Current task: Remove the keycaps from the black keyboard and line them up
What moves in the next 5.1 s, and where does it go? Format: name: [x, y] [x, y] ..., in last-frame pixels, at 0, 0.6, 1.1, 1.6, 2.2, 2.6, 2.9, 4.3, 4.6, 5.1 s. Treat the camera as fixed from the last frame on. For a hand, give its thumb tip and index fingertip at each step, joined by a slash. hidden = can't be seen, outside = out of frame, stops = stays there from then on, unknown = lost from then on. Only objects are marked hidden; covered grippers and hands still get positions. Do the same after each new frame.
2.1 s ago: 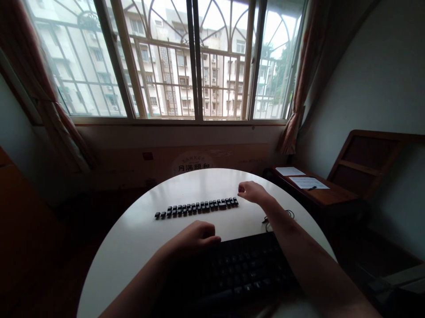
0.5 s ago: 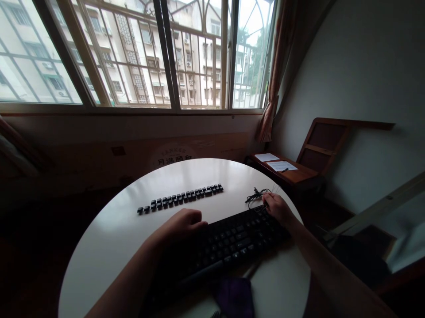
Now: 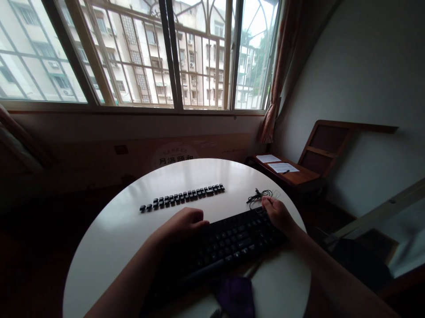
wire keycap puller: [272, 204] [282, 201] [234, 190] [208, 192] [211, 180] [208, 192] [206, 195] hidden hidden hidden
black keycap: hidden [269, 207] [223, 202] [217, 198] [210, 194] [206, 192] [204, 194] [235, 176] [237, 179] [231, 188]
left hand: [210, 224]/[198, 228] [209, 224]/[197, 228] [209, 214]/[199, 223] [205, 204]/[206, 210] [198, 197]/[195, 208] [199, 197]/[196, 208] [201, 198]/[198, 210] [205, 203]/[203, 216] stops
right hand: [262, 199]/[264, 209] [273, 195]/[274, 203] [226, 191]/[228, 200] [203, 197]/[207, 205] [203, 178]/[208, 189] [205, 200]/[200, 200] [201, 204]/[199, 203] [233, 181]/[232, 179] [235, 184]/[234, 182] [231, 191]/[227, 189]

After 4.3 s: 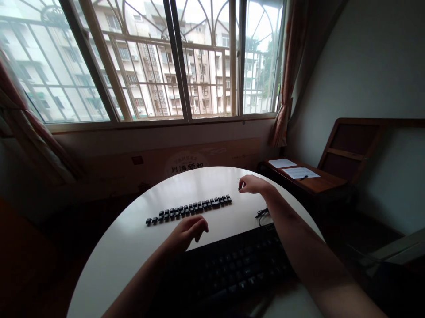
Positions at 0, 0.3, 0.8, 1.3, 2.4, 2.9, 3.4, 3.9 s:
wire keycap puller: hidden hidden hidden hidden hidden [249, 176] [286, 216] [287, 214]
black keycap: [240, 189] [243, 192] [237, 201] [234, 200] stops
left hand: [207, 221]/[205, 235] [207, 221]/[205, 235] [207, 222]/[206, 235] [207, 223]/[205, 236] [207, 222]/[205, 236] [211, 235]/[204, 242] [213, 240]/[205, 245] [213, 239]/[206, 245]
right hand: [241, 193]/[240, 190] [244, 195]/[243, 193] [239, 203]/[236, 200] [237, 202]/[233, 199] [233, 192]/[234, 193] [252, 159]/[236, 175] [278, 206]/[277, 216] [280, 206]/[281, 218]

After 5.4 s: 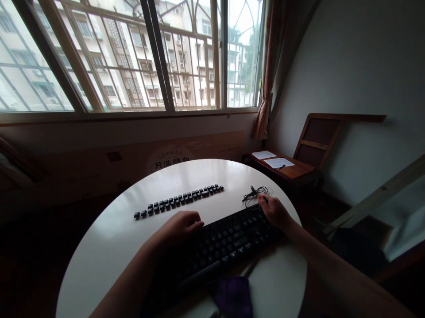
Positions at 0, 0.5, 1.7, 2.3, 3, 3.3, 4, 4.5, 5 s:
wire keycap puller: [267, 201] [271, 197] [268, 202] [272, 200] [271, 200] [277, 197] [267, 192] [217, 184] [207, 197]
black keycap: hidden hidden hidden hidden hidden [265, 207] [255, 200] [208, 197] hidden
left hand: [205, 224]/[200, 230] [204, 224]/[199, 230] [204, 225]/[199, 230] [205, 225]/[199, 230] [205, 226]/[199, 231] [205, 226]/[199, 231] [203, 226]/[199, 231] [202, 224]/[199, 226] [203, 212]/[205, 211]
right hand: [259, 196]/[258, 205] [265, 192]/[265, 202] [261, 198]/[259, 206] [264, 195]/[264, 206] [263, 194]/[265, 206] [269, 190]/[269, 202] [257, 184]/[259, 195] [204, 189]/[211, 198] [204, 208]/[199, 214]

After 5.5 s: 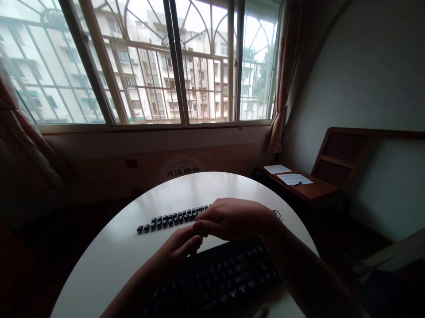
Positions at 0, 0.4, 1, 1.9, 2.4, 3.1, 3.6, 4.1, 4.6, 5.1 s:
wire keycap puller: [207, 222] [204, 210] [207, 216] hidden hidden [275, 198] [285, 221] [284, 220] [280, 223] [287, 228]
black keycap: hidden hidden [195, 227] [233, 207] stops
left hand: [203, 236]/[201, 247] [198, 232]/[197, 244] [196, 228]/[201, 240] [206, 248]/[208, 252] [208, 243]/[209, 251] [204, 239]/[206, 251] [206, 242]/[206, 252] stops
right hand: [195, 228]/[201, 240] [203, 214]/[187, 216] [201, 228]/[197, 226] [236, 210]/[232, 207] [236, 210]/[231, 208] [300, 170]/[246, 188] [280, 215]/[277, 221] [278, 217]/[277, 222] [276, 223]/[274, 227] [280, 223]/[279, 230]

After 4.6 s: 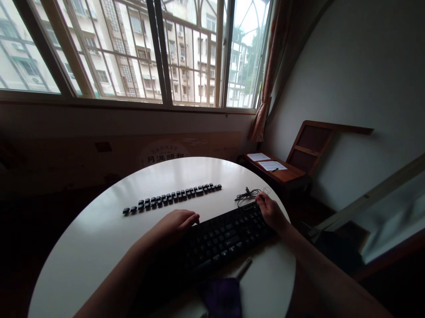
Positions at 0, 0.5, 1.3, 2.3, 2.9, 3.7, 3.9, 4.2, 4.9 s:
wire keycap puller: [262, 198] [267, 201] [270, 202] [262, 203] [269, 200] [196, 199] [199, 197] [207, 191] [199, 200]
black keycap: hidden hidden hidden hidden [256, 209] hidden hidden hidden [188, 201]
left hand: [200, 216]/[198, 228] [200, 216]/[198, 228] [198, 234]/[198, 231] [197, 237]/[198, 231] [197, 237]/[198, 230] [196, 208]/[201, 216] [196, 207]/[202, 213] [193, 205]/[191, 214] [192, 207]/[194, 210]
right hand: [259, 198]/[257, 202] [262, 198]/[260, 204] [264, 198]/[262, 203] [256, 199]/[254, 203] [262, 196]/[261, 203] [187, 207]/[194, 214] [192, 204]/[197, 213] [192, 182]/[198, 199] [188, 216]/[183, 217]

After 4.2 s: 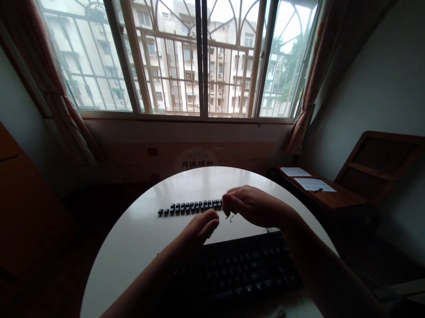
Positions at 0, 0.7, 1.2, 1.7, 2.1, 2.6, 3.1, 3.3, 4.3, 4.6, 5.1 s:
wire keycap puller: [238, 209] [227, 216] hidden hidden hidden hidden [291, 173] [300, 217] [306, 221] [305, 228] [311, 233]
black keycap: hidden [218, 221] [257, 192] [254, 203] stops
left hand: [221, 221]/[217, 229] [220, 222]/[221, 225] [224, 244]/[224, 243] [220, 245]/[223, 242] [220, 246]/[223, 244] [221, 246]/[223, 243] [219, 245]/[220, 241] [219, 246]/[221, 242] stops
right hand: [223, 198]/[227, 216] [215, 232]/[210, 232] [256, 195]/[253, 193] [255, 205]/[251, 202] [253, 205]/[249, 202] [253, 202]/[250, 198] [296, 155]/[272, 171] [286, 212]/[284, 212] [299, 215]/[298, 224] [298, 224]/[297, 231] [304, 227]/[300, 232]

